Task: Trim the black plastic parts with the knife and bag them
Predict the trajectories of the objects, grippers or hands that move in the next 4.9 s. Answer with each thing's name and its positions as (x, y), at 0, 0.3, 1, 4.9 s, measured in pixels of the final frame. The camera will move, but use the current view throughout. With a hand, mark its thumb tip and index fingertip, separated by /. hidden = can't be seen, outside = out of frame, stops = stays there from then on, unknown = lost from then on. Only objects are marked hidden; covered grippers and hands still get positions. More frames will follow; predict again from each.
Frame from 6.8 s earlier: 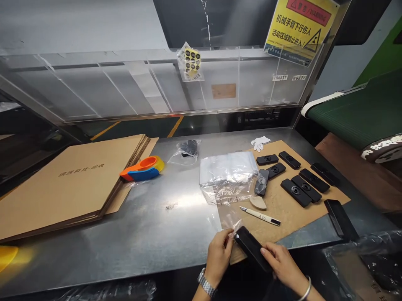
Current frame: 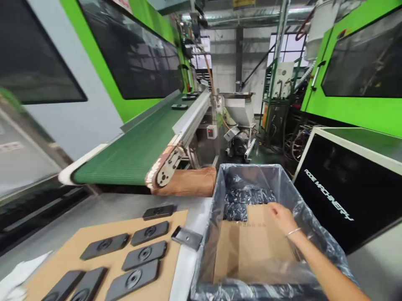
right hand: (272, 208)/(266, 206) (282, 249)/(275, 233) (270, 297)/(263, 281) outside

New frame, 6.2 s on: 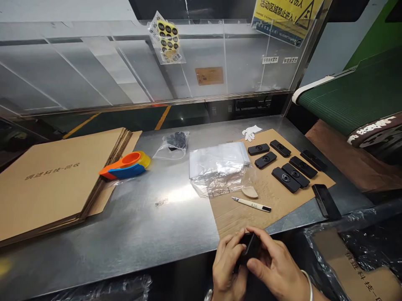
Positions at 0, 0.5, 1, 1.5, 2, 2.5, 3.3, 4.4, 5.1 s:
black plastic shell: (249, 248) (254, 246) (255, 270) (248, 274) (245, 274) (214, 251) (197, 250) (195, 248) (189, 251)
white utility knife: (252, 204) (252, 204) (252, 204) (252, 204) (252, 204) (245, 205) (223, 286) (227, 280) (228, 268)
left hand: (245, 257)/(247, 249) (252, 267)/(255, 254) (240, 239)/(247, 253) (238, 237)/(268, 266) (233, 240)/(262, 260) (200, 230)/(221, 223) (175, 241)/(199, 219) (169, 250)/(196, 222) (158, 261)/(187, 227)
right hand: (248, 266)/(244, 231) (257, 256)/(250, 230) (266, 243)/(248, 231) (256, 243)/(242, 233) (258, 230)/(256, 231) (248, 208)/(247, 213) (231, 289)/outside (233, 286)/outside (236, 280)/(229, 288)

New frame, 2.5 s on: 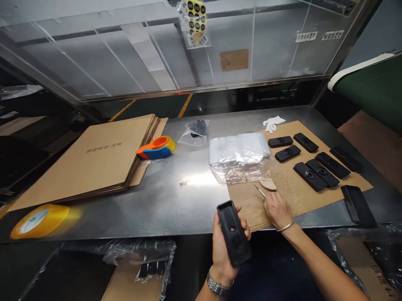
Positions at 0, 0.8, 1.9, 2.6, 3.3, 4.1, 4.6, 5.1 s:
black plastic shell: (234, 232) (219, 228) (218, 226) (212, 228) (199, 244) (203, 237) (211, 229) (212, 230)
white utility knife: (264, 196) (246, 264) (249, 260) (250, 250) (241, 255) (244, 252) (250, 242) (249, 243)
left hand: (221, 212)/(241, 209) (199, 217)/(221, 202) (196, 223)/(218, 203) (187, 231)/(210, 207) (173, 267)/(192, 220) (176, 257)/(197, 217) (189, 221)/(211, 205) (190, 222)/(214, 205)
right hand: (266, 199)/(264, 204) (250, 269)/(258, 291) (251, 267)/(256, 287) (254, 262)/(247, 268) (250, 269)/(242, 250) (252, 263)/(244, 241) (263, 254)/(250, 235) (261, 256)/(250, 237)

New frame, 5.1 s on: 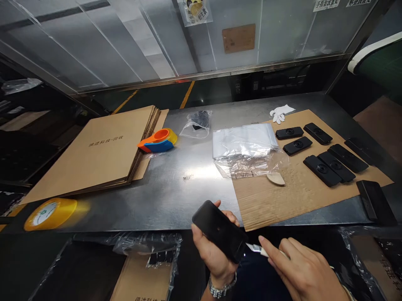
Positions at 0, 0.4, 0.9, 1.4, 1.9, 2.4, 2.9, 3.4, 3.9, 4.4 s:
black plastic shell: (220, 231) (222, 231) (225, 229) (225, 228) (229, 226) (258, 238) (266, 250) (273, 263) (266, 258) (260, 253)
white utility knife: (264, 252) (266, 250) (268, 249) (267, 249) (268, 262) (263, 252) (267, 240) (279, 226) (282, 229) (276, 234)
left hand: (195, 222)/(220, 204) (198, 220)/(222, 204) (203, 215)/(226, 201) (205, 217)/(228, 201) (210, 212)/(231, 199) (248, 212)/(269, 220) (255, 220)/(276, 235) (261, 228)/(288, 276) unknown
right hand: (275, 260)/(261, 238) (277, 257)/(261, 236) (278, 256)/(267, 246) (273, 252)/(276, 263) (268, 258)/(266, 275) (256, 274)/(268, 261) (262, 250)/(270, 245) (269, 229)/(280, 244) (273, 236)/(277, 239) (267, 258)/(264, 238)

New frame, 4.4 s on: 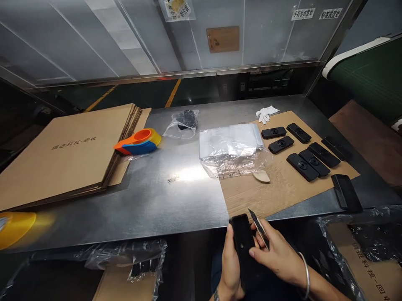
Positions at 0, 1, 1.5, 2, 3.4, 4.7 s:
black plastic shell: (245, 249) (243, 243) (239, 226) (236, 196) (240, 197) (240, 197)
white utility knife: (260, 229) (250, 185) (244, 181) (239, 170) (261, 193) (261, 193)
clear plastic bag: hidden hidden hidden hidden (234, 153) (232, 167)
left hand: (233, 224)/(256, 231) (233, 215)/(255, 222) (228, 205)/(245, 207) (232, 189)/(228, 182) (242, 153)/(244, 156) (216, 175)/(220, 169)
right hand: (251, 253)/(249, 234) (250, 197)/(255, 208) (256, 194)/(254, 196) (251, 179)/(249, 180) (241, 154)/(244, 159) (245, 183)/(246, 181)

